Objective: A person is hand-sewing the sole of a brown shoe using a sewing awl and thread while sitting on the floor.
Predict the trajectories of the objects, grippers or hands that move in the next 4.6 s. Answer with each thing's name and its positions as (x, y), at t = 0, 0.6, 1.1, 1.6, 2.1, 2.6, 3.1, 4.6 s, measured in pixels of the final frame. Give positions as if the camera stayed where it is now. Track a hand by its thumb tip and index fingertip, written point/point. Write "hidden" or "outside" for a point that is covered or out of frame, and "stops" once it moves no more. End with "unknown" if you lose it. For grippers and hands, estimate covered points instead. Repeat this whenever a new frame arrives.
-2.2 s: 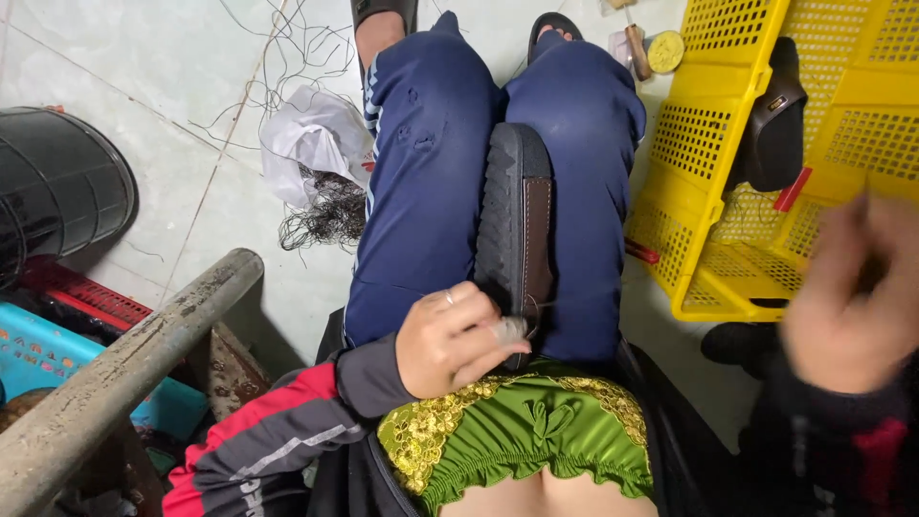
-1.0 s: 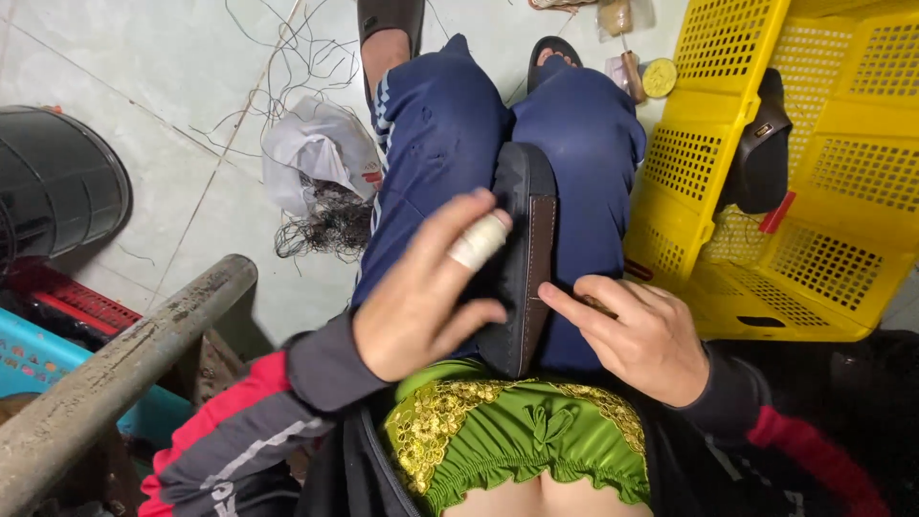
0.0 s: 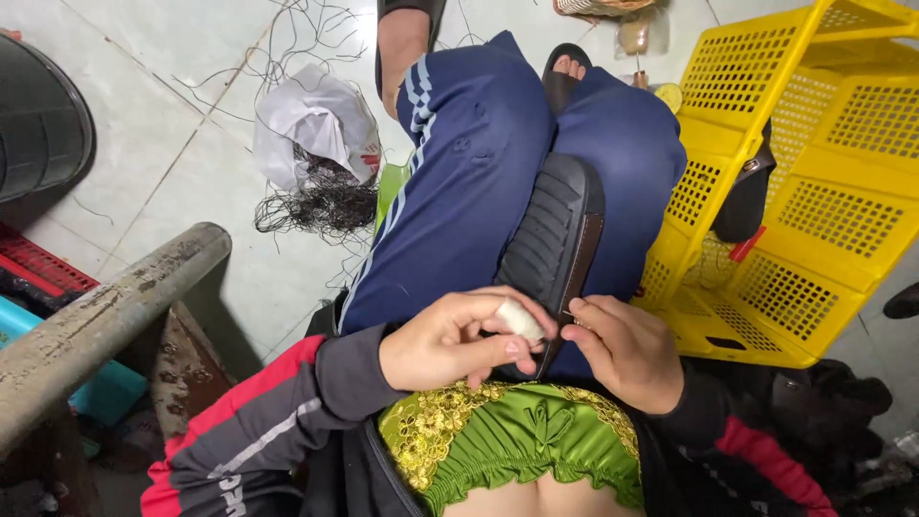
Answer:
brown sandal with black sole: (553, 263) (558, 261) (562, 266) (604, 273) (560, 266) (555, 267) (549, 268) (563, 266)
wooden-handled sewing awl: (592, 322) (641, 338) (821, 271) (640, 363) (632, 311) (600, 309) (597, 315) (708, 322)
dark sewing thread: (538, 342) (579, 328) (629, 299) (588, 334) (484, 242) (443, 253) (531, 297) (596, 315)
left hand: (526, 341)/(536, 334) (559, 334)/(590, 309) (560, 350)/(558, 309) (590, 267)/(596, 299) (454, 175)/(469, 132) (548, 330)/(563, 236) (526, 310)/(532, 293) (576, 337)/(567, 330)
right hand: (568, 327)/(570, 296) (638, 358)/(606, 326) (792, 266)/(807, 248) (618, 362)/(604, 351) (619, 312)/(581, 290) (575, 302)/(564, 283) (571, 319)/(573, 287) (693, 292)/(685, 283)

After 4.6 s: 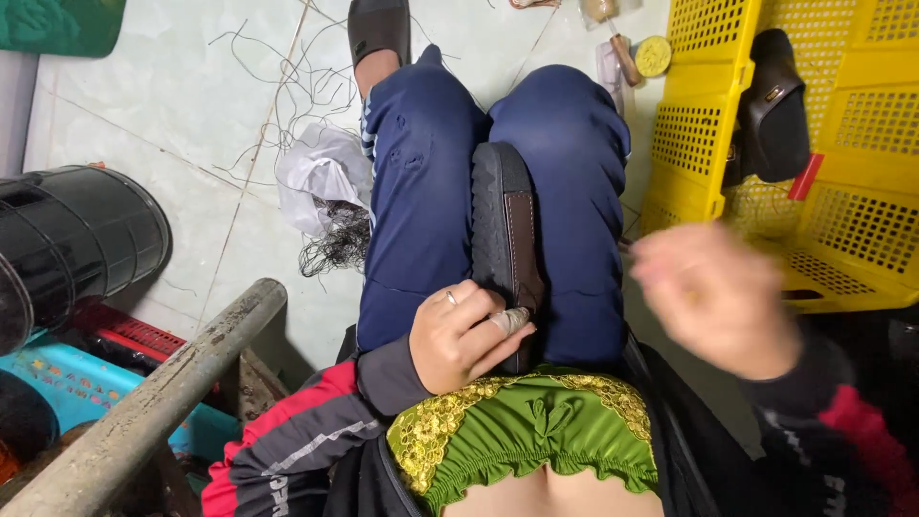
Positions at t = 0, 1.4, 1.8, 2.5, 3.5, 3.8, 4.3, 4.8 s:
brown sandal with black sole: (505, 256) (515, 263) (511, 261) (501, 263) (485, 250) (484, 248) (497, 245) (505, 243)
wooden-handled sewing awl: (682, 284) (592, 318) (594, 287) (560, 294) (625, 286) (560, 282) (594, 301) (596, 317)
dark sewing thread: (549, 297) (508, 231) (424, 213) hidden (522, 282) (512, 289) (512, 283) (528, 283)
left hand: (530, 322)/(524, 317) (488, 143)/(536, 163) (326, 134)/(327, 89) (510, 331)/(484, 223) (499, 301)/(503, 255) (497, 311)/(510, 288) (500, 313)/(502, 305) (485, 290)/(504, 298)
right hand: (661, 255)/(648, 248) (569, 333)/(555, 319) (583, 301)/(549, 271) (547, 298)/(514, 280) (620, 298)/(568, 267) (553, 287)/(542, 269) (586, 300)/(572, 294) (567, 324)/(557, 287)

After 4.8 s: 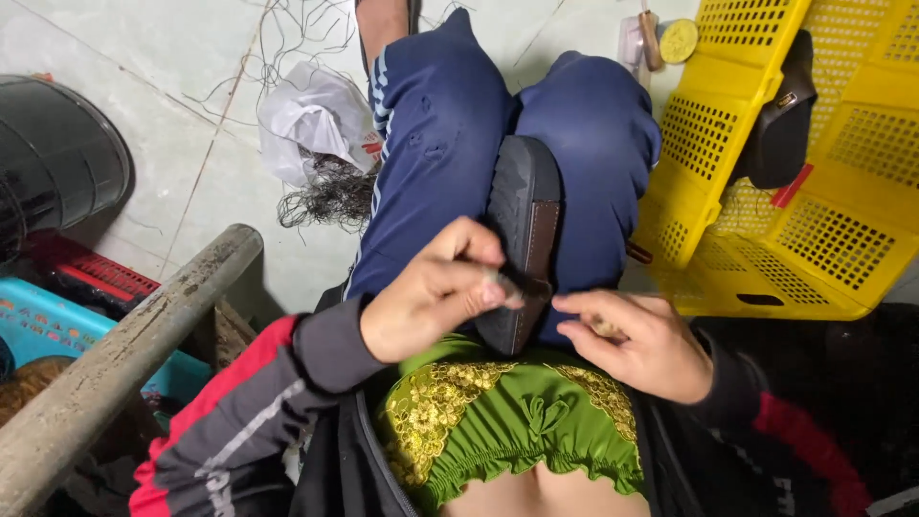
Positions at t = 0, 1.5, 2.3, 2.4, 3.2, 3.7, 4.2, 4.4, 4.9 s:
brown sandal with black sole: (520, 244) (510, 243) (495, 243) (497, 240) (509, 258) (510, 250) (498, 252) (503, 246) (492, 243)
wooden-handled sewing awl: (602, 325) (559, 281) (571, 281) (586, 284) (594, 309) (591, 276) (563, 278) (556, 277) (602, 279)
dark sewing thread: (538, 289) (479, 293) (531, 294) (527, 291) (524, 277) (455, 243) (393, 213) (411, 222) (456, 244)
left hand: (494, 295)/(512, 303) (488, 312)/(471, 303) (518, 300)/(517, 297) (513, 306)/(511, 306) (504, 177)/(511, 239) (445, 229)/(454, 149) (507, 302)/(493, 196) (487, 303)/(473, 293) (496, 275)/(494, 261)
right hand: (570, 327)/(564, 290) (535, 288)/(541, 263) (571, 291)/(544, 275) (570, 300)/(550, 286) (567, 308)/(556, 300) (578, 286)/(541, 259) (536, 272)/(517, 251) (532, 285)/(536, 261) (593, 283)/(547, 251)

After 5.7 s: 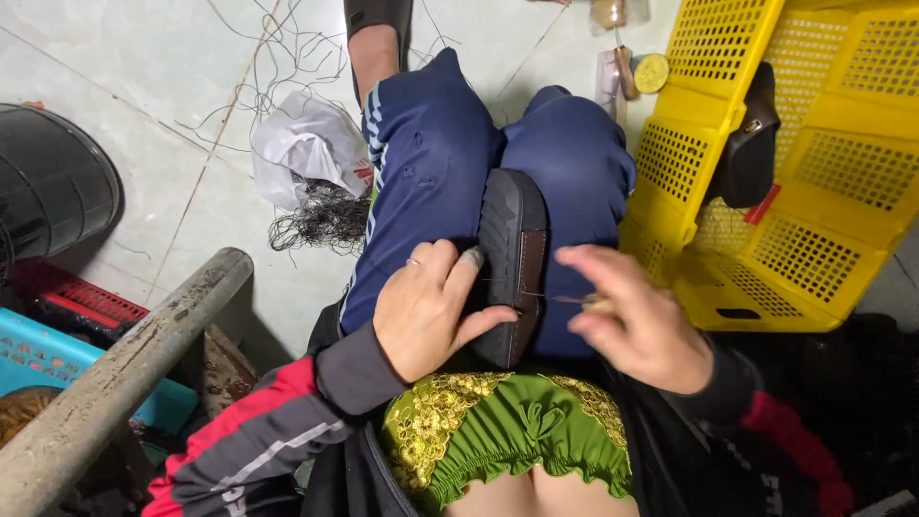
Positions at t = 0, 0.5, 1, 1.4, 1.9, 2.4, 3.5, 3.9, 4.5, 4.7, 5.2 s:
wooden-handled sewing awl: (592, 303) (582, 305) (594, 289) (590, 286) (560, 290) (549, 297) (596, 323) (595, 306) (593, 274) (584, 275) (559, 285)
dark sewing thread: (526, 299) (529, 232) hidden hidden hidden hidden (534, 304) (521, 263) hidden hidden hidden
left hand: (512, 310)/(479, 264) (518, 108)/(549, 171) (497, 282)/(497, 206) (516, 306)/(507, 223) (511, 309)/(492, 245) (481, 302)/(475, 266) (512, 310)/(477, 272) (511, 165)/(538, 189) (501, 290)/(496, 209) (509, 297)/(498, 217) (508, 306)/(485, 239)
right hand: (582, 317)/(571, 263) (562, 302)/(548, 299) (580, 298)/(544, 269) (579, 294)/(535, 272) (530, 293)/(529, 267) (527, 296)/(515, 267) (564, 326)/(554, 291) (566, 305)/(551, 296) (579, 281)/(543, 260) (578, 278)/(533, 260) (541, 282)/(526, 261)

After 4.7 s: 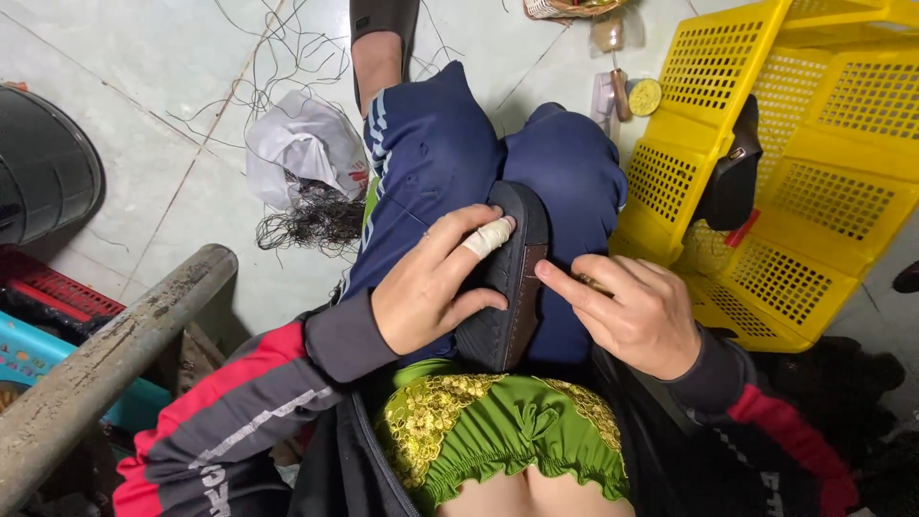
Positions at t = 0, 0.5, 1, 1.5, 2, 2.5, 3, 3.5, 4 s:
wooden-handled sewing awl: (587, 281) (561, 290) (571, 292) (591, 289) (588, 290) (609, 296) (586, 309) (594, 270) (557, 286)
dark sewing thread: hidden hidden hidden (543, 294) (539, 288) (538, 291) (530, 235) (496, 256) hidden
left hand: (513, 300)/(508, 220) (513, 309)/(494, 241) (490, 294)/(488, 261) (525, 308)/(530, 307) (540, 310)/(531, 305) (508, 296)/(478, 259) (498, 109)/(537, 165) (488, 256)/(484, 197) (514, 293)/(500, 229)
right hand: (580, 284)/(538, 264) (542, 287)/(530, 265) (549, 290)/(529, 266) (579, 295)/(560, 282) (582, 287)/(567, 275) (592, 311)/(602, 250) (563, 294)/(549, 291) (588, 276)/(545, 253) (538, 275)/(513, 253)

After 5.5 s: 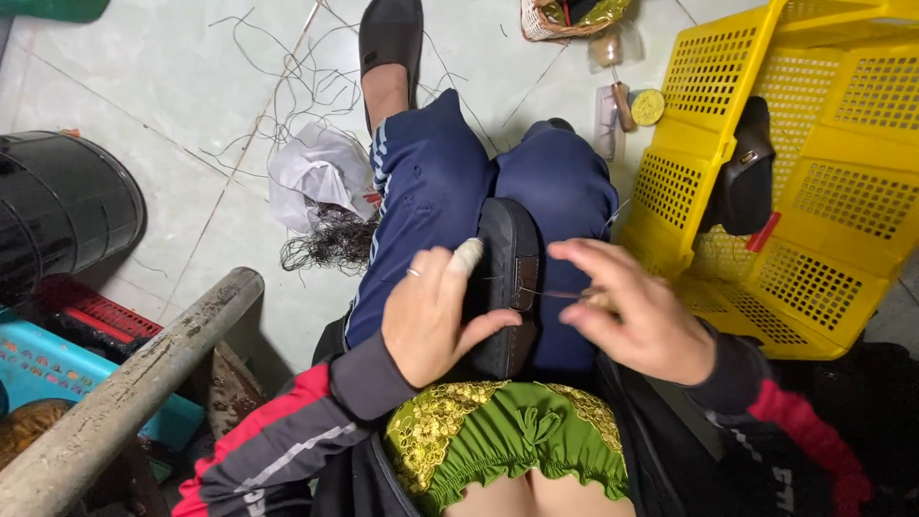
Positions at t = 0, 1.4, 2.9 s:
brown sandal with black sole: (505, 287) (488, 298) (508, 288)
wooden-handled sewing awl: (593, 299) (566, 286) (652, 269)
left hand: (517, 320)/(490, 256) (501, 302)/(490, 245) (516, 308)/(498, 265)
right hand: (579, 308)/(572, 255) (557, 281)/(518, 265) (643, 273)/(624, 249)

